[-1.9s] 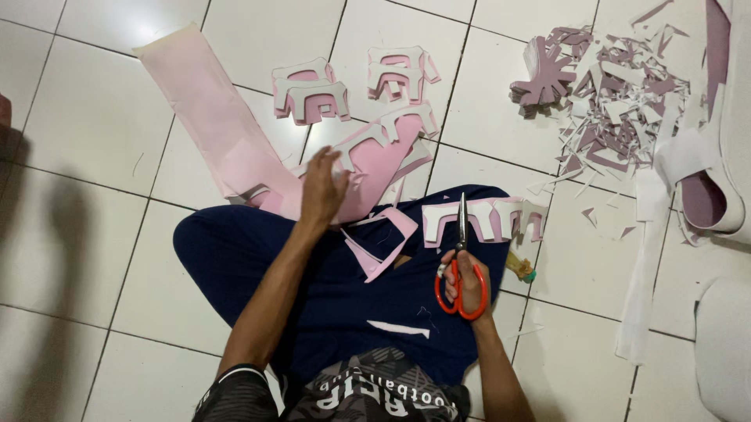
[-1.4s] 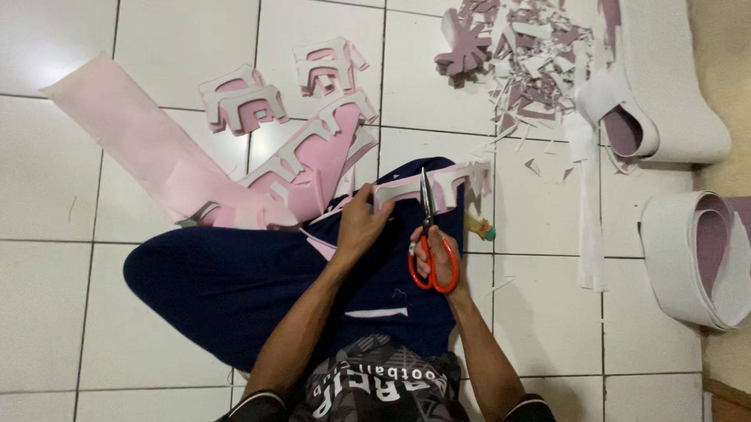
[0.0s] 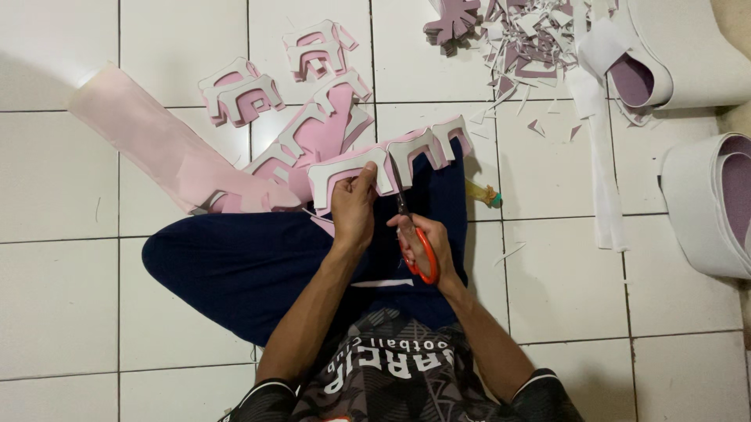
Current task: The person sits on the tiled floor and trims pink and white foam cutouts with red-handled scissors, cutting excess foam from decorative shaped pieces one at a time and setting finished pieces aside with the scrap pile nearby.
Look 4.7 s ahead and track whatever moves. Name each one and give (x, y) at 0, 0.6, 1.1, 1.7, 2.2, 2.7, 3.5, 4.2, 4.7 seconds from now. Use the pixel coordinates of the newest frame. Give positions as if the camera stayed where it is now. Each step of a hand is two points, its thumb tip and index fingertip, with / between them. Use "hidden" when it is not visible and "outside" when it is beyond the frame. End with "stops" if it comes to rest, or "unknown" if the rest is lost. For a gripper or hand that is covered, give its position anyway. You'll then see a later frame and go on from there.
red-handled scissors: (406, 218) (413, 214) (405, 219) (407, 225) (411, 228) (409, 227) (409, 221) (434, 209) (449, 250)
pink and white U-shaped foam cutout: (349, 172) (344, 174) (331, 170) (345, 158) (368, 180) (371, 191) (357, 211) (333, 62) (333, 62)
pink and white U-shaped foam cutout: (414, 148) (400, 153) (400, 153) (400, 153) (400, 153) (400, 153) (400, 153) (400, 153) (380, 178)
pink and white U-shaped foam cutout: (452, 134) (446, 136) (446, 136) (446, 136) (446, 136) (446, 136) (446, 136) (446, 136) (432, 153)
left hand: (369, 162)/(374, 177) (373, 167)/(367, 192) (360, 177)/(367, 180) (364, 195)/(365, 172) (371, 188)/(371, 185) (359, 171)/(361, 151) (359, 199)/(365, 178) (388, 127)/(384, 124) (405, 180)/(411, 163)
right hand: (401, 219)/(390, 226) (408, 214)/(400, 228) (397, 229)/(389, 225) (407, 236)/(391, 226) (403, 235)/(394, 236) (400, 231)/(401, 245) (407, 229)/(403, 238) (443, 204)/(419, 220) (445, 251)/(435, 260)

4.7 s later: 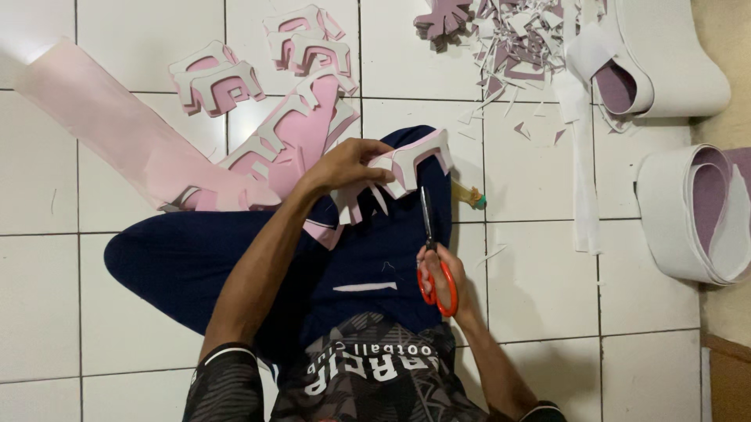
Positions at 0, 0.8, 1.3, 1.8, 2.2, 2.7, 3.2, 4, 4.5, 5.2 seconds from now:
red-handled scissors: (432, 249) (419, 239) (417, 240) (414, 228) (388, 216) (365, 222) (386, 210) (370, 204) (382, 226) (386, 238)
pink and white U-shaped foam cutout: (366, 178) (366, 199) (366, 208) (228, 116) (265, 143) (268, 162) (268, 166) (285, 187) (268, 178) (269, 186)
pink and white U-shaped foam cutout: (420, 152) (426, 168) (418, 180) (314, 122) stops
left hand: (390, 177)/(396, 160) (388, 193)/(397, 169) (388, 209)/(401, 177) (267, 112)/(259, 103) (309, 148)/(317, 154) (318, 163)/(322, 176) (304, 161)/(319, 167) (328, 185)/(330, 176) (305, 191)/(308, 189) (309, 208)/(303, 197)
right hand: (429, 250)/(418, 259) (419, 248)/(408, 252) (414, 248)/(407, 257) (407, 231)/(401, 239) (379, 223)/(375, 226) (378, 231)/(354, 237) (381, 225)/(373, 220) (352, 229)/(372, 194) (398, 240)/(373, 240) (399, 248)/(380, 256)

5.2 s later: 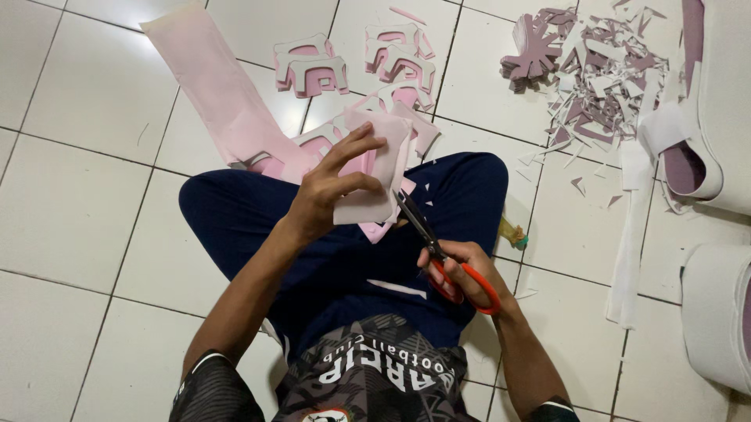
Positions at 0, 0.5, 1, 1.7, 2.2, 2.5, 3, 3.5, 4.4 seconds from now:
red-handled scissors: (437, 251) (437, 250) (436, 256) (450, 248) (442, 252) (442, 248) (465, 233) (421, 230) (424, 233)
pink and white U-shaped foam cutout: (375, 168) (377, 173) (383, 183) (373, 172) (374, 167) (377, 169) (355, 163) (366, 139) (393, 182)
left hand: (376, 203)/(376, 191) (378, 207)/(378, 197) (379, 224)/(380, 207) (376, 205)/(374, 189) (379, 201)/(375, 186) (383, 207)/(378, 191) (373, 175)/(365, 157) (378, 175)/(369, 150) (397, 194)/(394, 181)
right hand: (450, 262)/(423, 267) (465, 257)/(423, 267) (472, 262)/(421, 278) (428, 271)/(440, 244) (418, 276)/(442, 242) (417, 270)/(442, 239) (449, 249)/(448, 240) (421, 241)/(403, 238) (422, 243)/(404, 245)

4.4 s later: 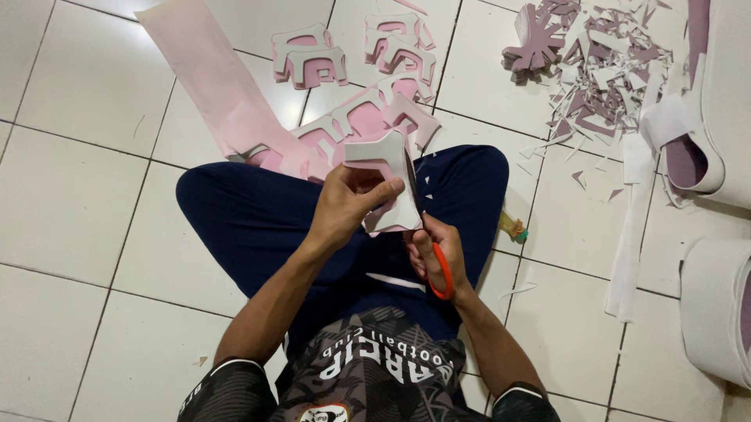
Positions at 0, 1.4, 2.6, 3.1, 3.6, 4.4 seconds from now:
red-handled scissors: (424, 225) (455, 215) (427, 205) (431, 210) (427, 218) (426, 221)
pink and white U-shaped foam cutout: (393, 173) (399, 93) (399, 28) stops
pink and white U-shaped foam cutout: (414, 117) (414, 117) (372, 125) (386, 127) (393, 155) (402, 187)
left hand: (396, 186)/(393, 173) (381, 90)/(390, 94) (384, 145)/(383, 142) (392, 169)/(389, 154) (399, 185)/(400, 173) (399, 174)/(399, 150)
right hand: (421, 235)/(404, 238) (462, 213)/(442, 229) (424, 211)/(409, 210) (433, 225)/(413, 215) (425, 232)/(410, 229) (425, 231)/(407, 235)

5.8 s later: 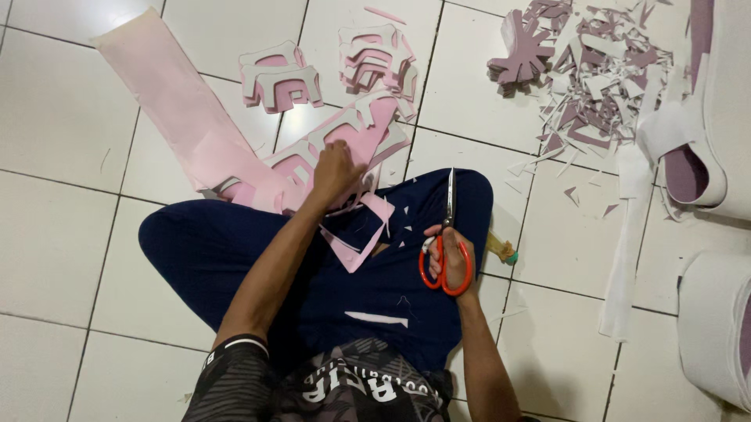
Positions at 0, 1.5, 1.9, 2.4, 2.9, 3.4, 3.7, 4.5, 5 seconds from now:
red-handled scissors: (448, 230) (522, 193) (518, 138) (477, 140) (317, 175) (377, 155) (491, 192) (520, 266) (664, 300)
glue bottle with green cap: (502, 249) (545, 165) (541, 105) (558, 83) stops
pink foam offcut with holes: (285, 193) (285, 193) (285, 193) (285, 193) (286, 193) (279, 187) (316, 203) (425, 189) (628, 303)
left hand: (365, 165)/(345, 143) (529, 175)/(537, 151) (531, 123)/(537, 95) (405, 166)/(399, 133) (278, 180)/(262, 165) (302, 177)/(293, 164) (359, 206)/(388, 169) (381, 78)/(371, 68) (577, 270)/(576, 227)
right hand: (451, 228)/(427, 234) (509, 189)/(520, 180) (511, 144)/(517, 132) (457, 142)/(474, 134) (311, 191)/(320, 171) (361, 154)/(365, 156) (506, 195)/(473, 200) (505, 264)/(508, 262) (630, 276)/(640, 290)

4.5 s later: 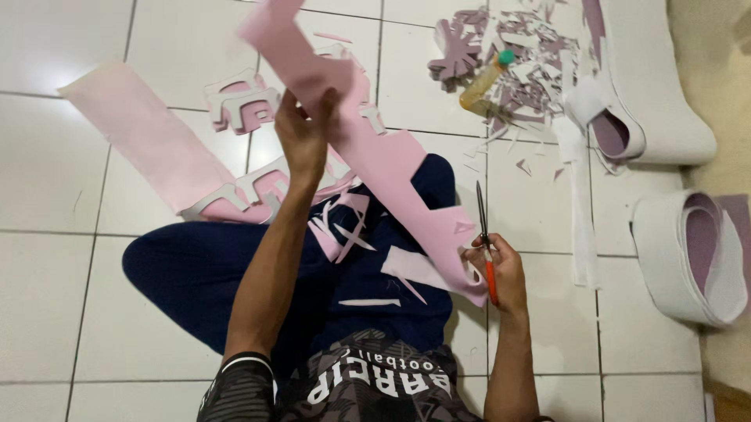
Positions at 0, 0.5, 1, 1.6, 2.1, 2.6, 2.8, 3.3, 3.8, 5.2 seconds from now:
red-handled scissors: (486, 244) (612, 248) (645, 216) (326, 186) (281, 148) (563, 139) (672, 165) (469, 214) (390, 277) (385, 248)
pink foam offcut with holes: (375, 158) (571, 243) (625, 152) (565, 140) stops
long pink foam strip with white shapes: (176, 170) (176, 170) (176, 170) (192, 185) (210, 159) (401, 174) (449, 187) (421, 186) (422, 188) (413, 198)
left hand: (330, 94)/(320, 88) (532, 233)/(524, 197) (376, 202)/(375, 194) (211, 202)/(183, 178) (234, 184)/(221, 174) (305, 151)/(334, 134) (364, 192)/(368, 171) (352, 189)/(361, 188) (343, 178)/(345, 179) (335, 203)/(335, 187)
right hand: (473, 244)/(475, 243) (580, 234)/(591, 244) (630, 203)/(636, 219) (308, 200)/(326, 188) (264, 169)/(282, 153) (511, 160)/(543, 160) (622, 174)/(640, 168) (447, 220)/(458, 210) (389, 283)/(380, 296) (392, 254)/(376, 266)

